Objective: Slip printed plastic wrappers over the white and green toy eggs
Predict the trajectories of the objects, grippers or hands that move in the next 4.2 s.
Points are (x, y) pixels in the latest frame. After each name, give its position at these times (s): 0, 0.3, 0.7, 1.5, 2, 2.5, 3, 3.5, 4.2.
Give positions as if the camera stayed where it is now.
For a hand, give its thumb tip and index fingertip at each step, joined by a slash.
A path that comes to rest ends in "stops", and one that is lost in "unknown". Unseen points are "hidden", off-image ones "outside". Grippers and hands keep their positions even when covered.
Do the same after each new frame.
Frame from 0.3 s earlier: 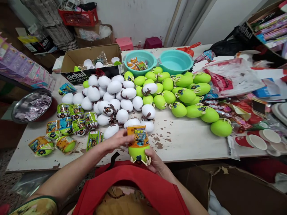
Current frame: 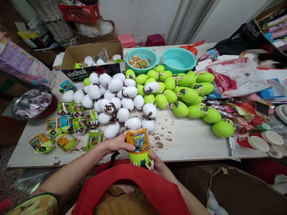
green toy egg: (139, 153) (140, 153) (144, 153) (146, 148) (139, 141) (141, 143) (137, 149) (140, 141) (140, 142)
orange printed wrapper: (138, 140) (139, 143) (144, 151) (146, 148) (139, 139) (140, 141) (137, 147) (140, 139) (140, 140)
left hand: (135, 149)/(142, 141) (138, 150)/(145, 139) (141, 162)/(146, 148) (146, 160)/(147, 144) (138, 141)/(138, 135) (139, 140)/(140, 138) (138, 137)/(136, 140) (136, 146)/(137, 144) (136, 146)/(135, 148)
right hand: (147, 152)/(137, 144) (145, 153)/(141, 139) (148, 163)/(144, 149) (148, 161)/(146, 148) (140, 150)/(139, 140) (141, 152)/(141, 141) (138, 156)/(138, 144) (138, 150)/(142, 140) (138, 148)/(143, 140)

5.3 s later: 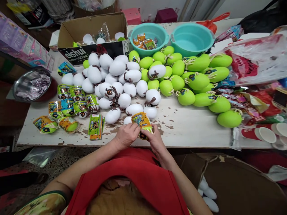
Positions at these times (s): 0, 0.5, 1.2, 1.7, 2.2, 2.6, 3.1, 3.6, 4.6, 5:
green toy egg: (142, 124) (143, 126) (143, 135) (177, 112) (175, 111) stops
orange printed wrapper: (142, 122) (143, 123) (143, 132) (180, 110) (177, 109) stops
green printed wrapper: (95, 125) (95, 125) (95, 125) (95, 125) (91, 125) (86, 128) (96, 128) (93, 124) (99, 128) (98, 141)
white toy egg: (128, 121) (128, 121) (128, 121) (128, 121) (128, 121) (128, 121) (128, 121) (126, 123) (97, 139) (92, 149)
left hand: (139, 130)/(138, 130) (135, 128)/(134, 121) (140, 133)/(138, 126) (84, 122)/(83, 127) (84, 124)/(84, 125) (79, 124)/(77, 130) (86, 121)/(93, 121) (90, 118)/(94, 119) (90, 131)/(99, 126) (84, 147)/(98, 140)
right hand: (142, 129)/(148, 124) (146, 130)/(149, 122) (147, 138)/(145, 130) (175, 110)/(178, 111) (166, 109)/(183, 111) (86, 129)/(90, 128) (103, 131)/(104, 132) (121, 127)/(129, 117) (92, 144)/(101, 131) (90, 151)/(97, 142)

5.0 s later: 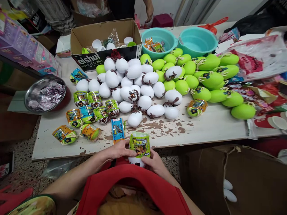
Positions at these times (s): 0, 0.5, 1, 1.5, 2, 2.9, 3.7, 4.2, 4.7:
green printed wrapper: (139, 146) (143, 146) (148, 147) (152, 130) (165, 124) (170, 126) (185, 112) stops
white toy egg: (138, 155) (142, 151) (147, 147) (152, 134) (165, 128) (170, 129) (184, 115) stops
blue printed wrapper: (118, 129) (118, 129) (118, 129) (118, 129) (118, 129) (118, 129) (118, 129) (114, 132) (113, 134)
left hand: (137, 154)/(140, 145) (142, 153)/(143, 144) (148, 151)/(148, 145) (155, 131)/(152, 132) (172, 114)/(163, 118) (182, 132)/(168, 122) (109, 130)/(110, 130) (109, 130)/(109, 132) (109, 132)/(109, 137)
right hand: (142, 157)/(139, 147) (146, 153)/(143, 142) (153, 156)/(146, 147) (161, 134)/(155, 130) (180, 139)/(167, 122) (190, 132)/(178, 124) (185, 110)/(186, 112) (146, 131)/(149, 125) (117, 133)/(117, 135)

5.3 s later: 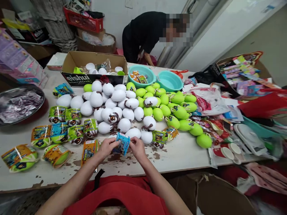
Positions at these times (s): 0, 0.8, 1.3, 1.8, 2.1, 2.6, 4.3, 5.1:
blue printed wrapper: (122, 144) (129, 126) (132, 131) (120, 141) (120, 145) (122, 145) (160, 118) (165, 119)
green toy egg: (158, 114) (159, 111) (144, 143) (128, 153) (125, 157) (124, 157) (159, 122) (166, 122)
orange printed wrapper: (89, 150) (89, 150) (89, 150) (89, 150) (89, 150) (89, 150) (82, 151) (139, 144)
left hand: (120, 141)/(118, 145) (130, 121)/(130, 121) (139, 127)/(139, 129) (123, 137)/(125, 139) (126, 141)/(125, 145) (119, 152)/(122, 147) (79, 150)/(80, 154) (134, 141)/(134, 144)
right hand: (127, 140)/(129, 142) (156, 114)/(160, 107) (157, 135)/(141, 140) (137, 148)/(128, 147) (132, 159)/(124, 149) (128, 163)/(123, 145) (159, 119)/(167, 118) (136, 143)/(137, 144)

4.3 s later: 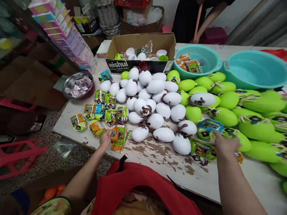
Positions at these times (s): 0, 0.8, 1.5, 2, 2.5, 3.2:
blue printed wrapper: (211, 127) (225, 131) stops
green toy egg: (208, 131) (227, 135) stops
orange printed wrapper: (113, 134) (165, 150) (192, 142) (181, 132) (181, 161) (168, 162)
green toy egg: (238, 140) (238, 140) (238, 140) (254, 141) (189, 179) (165, 170)
left hand: (111, 131)/(111, 135) (169, 148)/(167, 150) (203, 136)/(198, 133) (190, 127)/(186, 125) (198, 160)/(195, 159) (183, 160)/(177, 155)
right hand: (211, 128)/(229, 132) (169, 149)/(169, 150) (281, 153)/(281, 155) (251, 148)/(281, 142) (216, 185)/(199, 168) (177, 184)/(169, 159)

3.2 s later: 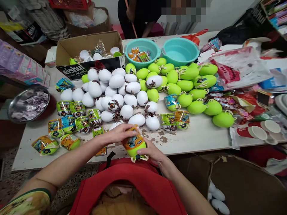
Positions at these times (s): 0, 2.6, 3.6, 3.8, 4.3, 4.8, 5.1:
orange printed wrapper: (133, 139) (164, 103) stops
green toy egg: (136, 148) (164, 106) stops
green printed wrapper: (99, 133) (93, 142) (125, 123) (125, 121) (142, 123) (146, 125) (139, 122)
white toy egg: (152, 122) (152, 122) (151, 123) (157, 133) (157, 138) (157, 125) (155, 130)
white toy egg with brown claw: (151, 108) (151, 108) (151, 108) (151, 108) (153, 123) (150, 112) (150, 112)
white toy egg: (137, 120) (137, 120) (137, 120) (137, 120) (127, 140) (125, 141) (125, 141)
left hand: (136, 131)/(136, 130) (85, 139)/(87, 143) (124, 118)/(125, 117) (127, 118)/(127, 118) (143, 122)/(143, 122) (151, 123)/(149, 124) (144, 121)/(142, 121)
right hand: (138, 152)/(134, 137) (152, 106)/(165, 101) (147, 124)/(157, 117) (154, 134)/(159, 125) (160, 138)/(161, 134) (157, 124)/(165, 125) (160, 127)/(161, 126)

